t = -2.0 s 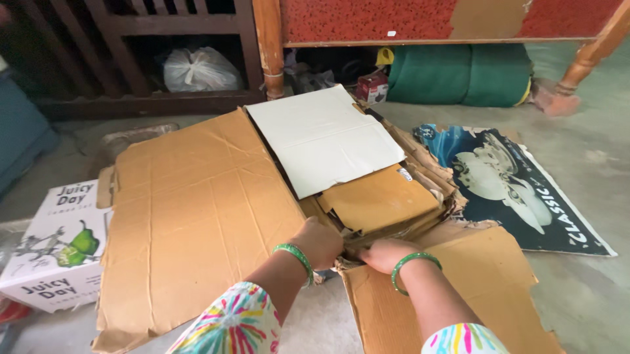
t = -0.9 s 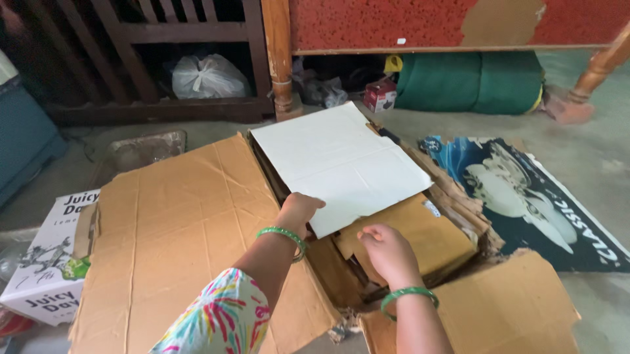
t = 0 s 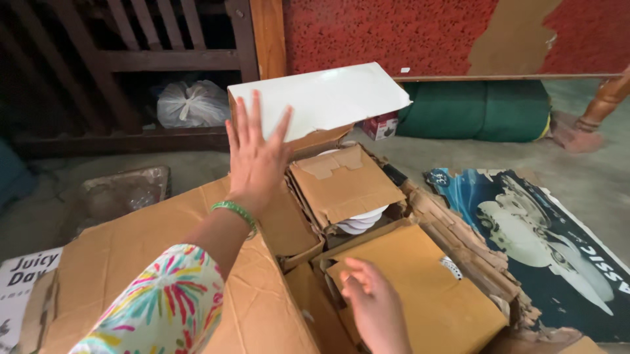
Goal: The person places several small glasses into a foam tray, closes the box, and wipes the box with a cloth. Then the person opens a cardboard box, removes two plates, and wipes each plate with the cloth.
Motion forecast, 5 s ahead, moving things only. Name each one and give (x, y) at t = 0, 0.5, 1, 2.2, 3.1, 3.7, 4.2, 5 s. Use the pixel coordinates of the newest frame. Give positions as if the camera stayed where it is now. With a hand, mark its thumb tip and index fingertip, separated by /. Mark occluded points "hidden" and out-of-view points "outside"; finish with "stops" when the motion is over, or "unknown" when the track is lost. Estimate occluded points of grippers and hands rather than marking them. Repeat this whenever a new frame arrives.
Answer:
large cardboard box: (340, 251) (332, 239) (339, 241) (341, 251) (336, 256) (323, 258) (325, 247) (325, 245)
flat cardboard plate sleeve: (418, 293) (418, 293) (418, 293) (413, 290) (390, 278) (383, 267) (370, 262) (368, 255)
left hand: (287, 153)/(290, 113) (265, 171)/(267, 150) (289, 161)/(297, 137) (299, 279)/(299, 263) (322, 324)/(335, 306) outside/(328, 345) (277, 347)/(279, 332) outside/(304, 299)
right hand: (345, 278)/(348, 265) (339, 280)/(343, 266) (342, 277)/(354, 260) (348, 281)/(355, 255) (423, 276)/(427, 276) (413, 283)/(414, 277) (391, 277)/(389, 271) (386, 264)/(381, 263)

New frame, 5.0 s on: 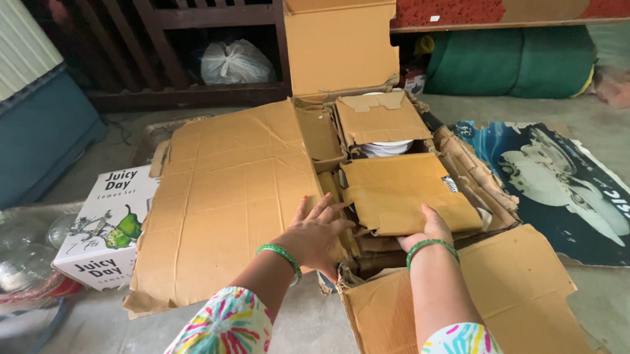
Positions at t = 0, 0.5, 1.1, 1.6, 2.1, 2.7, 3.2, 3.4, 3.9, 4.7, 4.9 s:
large cardboard box: (369, 182) (370, 180) (367, 193) (365, 183) (365, 183) (365, 183) (367, 182) (369, 177) (376, 172) (375, 175) (370, 169)
flat cardboard plate sleeve: (408, 194) (411, 191) (420, 172) (279, 240) outside outside outside outside outside outside outside
left hand: (333, 283)/(352, 221) (333, 284)/(353, 220) (327, 289)/(330, 209) (158, 274)/(171, 263) outside outside (192, 314)/(201, 272) (210, 286)/(216, 245) (210, 251)/(220, 217) outside outside
right hand: (425, 203)/(420, 204) (418, 204)/(418, 204) (428, 188)/(435, 186) (338, 237)/(328, 231) (206, 346)/(214, 340) outside/(250, 338) (337, 268)/(338, 263) (341, 258)/(335, 253) (335, 240)/(328, 233) (272, 306)/(278, 259) outside/(227, 320)

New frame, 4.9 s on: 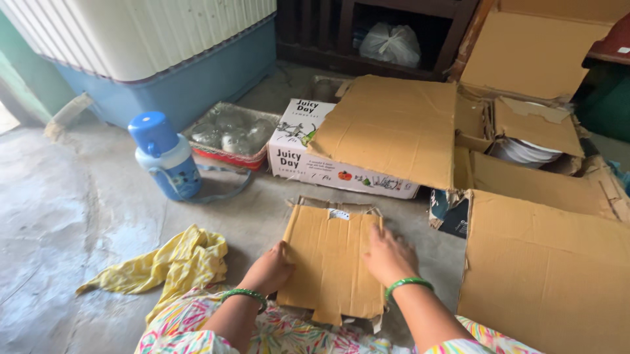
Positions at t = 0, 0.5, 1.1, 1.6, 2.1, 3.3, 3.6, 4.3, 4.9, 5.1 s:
flat cardboard plate sleeve: (333, 261) (329, 261) (326, 261) (325, 261) (300, 235) (308, 235) (311, 235) (306, 240) (282, 229) (264, 225)
left hand: (291, 267)/(281, 243) (282, 277)/(272, 265) (285, 262)/(273, 245) (291, 246)/(286, 252) (266, 241)/(264, 247) (313, 233)/(309, 236) (267, 225)/(255, 219) (264, 231)/(261, 234) (236, 222)/(231, 225) (222, 222)/(209, 220)
right hand: (365, 255)/(376, 226) (354, 257)/(367, 240) (369, 256)/(383, 230) (360, 249)/(368, 227) (361, 246)/(353, 251) (340, 264)/(334, 262) (339, 255)/(334, 255) (338, 257)/(333, 255) (400, 234)/(401, 224) (405, 236)/(405, 227)

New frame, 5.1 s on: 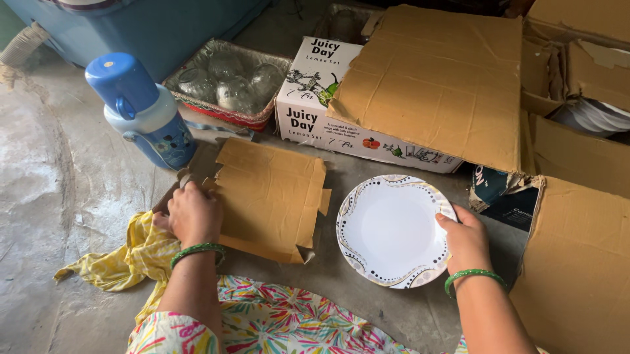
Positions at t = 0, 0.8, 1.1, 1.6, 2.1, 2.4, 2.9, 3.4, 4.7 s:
yellow striped cloth: (136, 256) (136, 256) (117, 256) (331, 204) (409, 225) (383, 222) (376, 228) (414, 222) (380, 203)
white plate with patterned rim: (396, 231) (376, 235) (382, 248) (382, 248) (370, 230) (380, 231) (385, 230) (402, 241) (389, 264)
stack of white patterned plates: (396, 235) (378, 238) (384, 245) (384, 245) (384, 245) (384, 245) hidden hidden hidden
left hand: (214, 193)/(198, 191) (213, 191)/(194, 180) (152, 221)/(139, 220) (325, 219)/(334, 204) (340, 236)/(318, 235) (343, 241)/(332, 261) (342, 237)/(343, 213) (363, 267)/(381, 214) (370, 271)/(375, 244)
right hand: (438, 213)/(438, 202) (413, 208)/(425, 191) (375, 209)/(383, 187) (345, 233)/(354, 192) (415, 221)/(433, 198) (373, 249)/(386, 214) (367, 242)/(380, 206) (416, 189)/(430, 174) (359, 219)/(369, 193)

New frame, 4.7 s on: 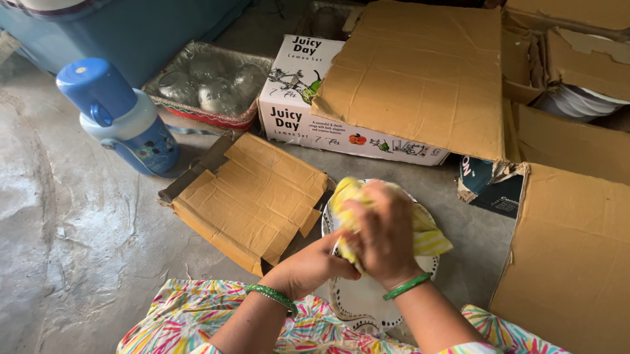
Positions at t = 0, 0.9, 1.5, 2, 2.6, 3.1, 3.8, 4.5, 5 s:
yellow striped cloth: (359, 211) (393, 216) (405, 196) (378, 207) (389, 212) (361, 233) (372, 221) (352, 204) (438, 210)
white plate with patterned rim: (374, 270) (359, 218) (357, 221) (356, 225) (371, 230) (348, 262) (350, 251) (342, 216) (355, 220)
left hand: (357, 277)/(363, 248) (300, 190)/(337, 191) (307, 193)/(325, 186) (317, 232)/(336, 205) (341, 253)/(359, 223) (344, 265)/(357, 242) (343, 263)/(361, 239) (286, 182)/(338, 187) (294, 192)/(321, 196)
right hand: (344, 224)/(353, 197) (409, 179)/(415, 178) (417, 169)/(404, 165) (384, 181)/(385, 171) (400, 172)/(406, 161) (339, 218)/(345, 192) (371, 195)/(378, 170) (350, 199)/(368, 165) (494, 163)/(449, 187)

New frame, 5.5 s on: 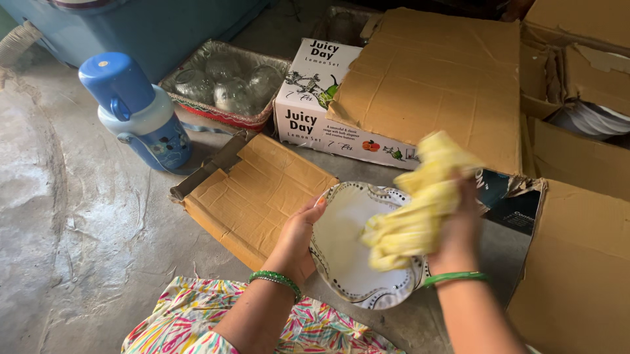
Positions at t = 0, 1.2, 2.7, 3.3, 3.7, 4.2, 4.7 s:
yellow striped cloth: (418, 206) (378, 191) (437, 208) (463, 183) (333, 202) (440, 220) (438, 220)
white plate with patterned rim: (366, 246) (356, 225) (261, 193) stops
white plate with patterned rim: (359, 203) (359, 203) (391, 236) (376, 190) (396, 214) (393, 217) (385, 212)
left hand: (321, 200)/(335, 192) (321, 189)/(332, 179) (348, 267)/(360, 262) (332, 193)/(333, 199) (337, 210)/(346, 200) (360, 236)/(369, 220) (367, 239)/(374, 218)
right hand: (458, 174)/(438, 166) (362, 214)/(376, 181) (453, 194)/(451, 184) (483, 183)/(486, 163) (326, 233)/(326, 195) (464, 171)/(448, 183) (463, 172)/(457, 172)

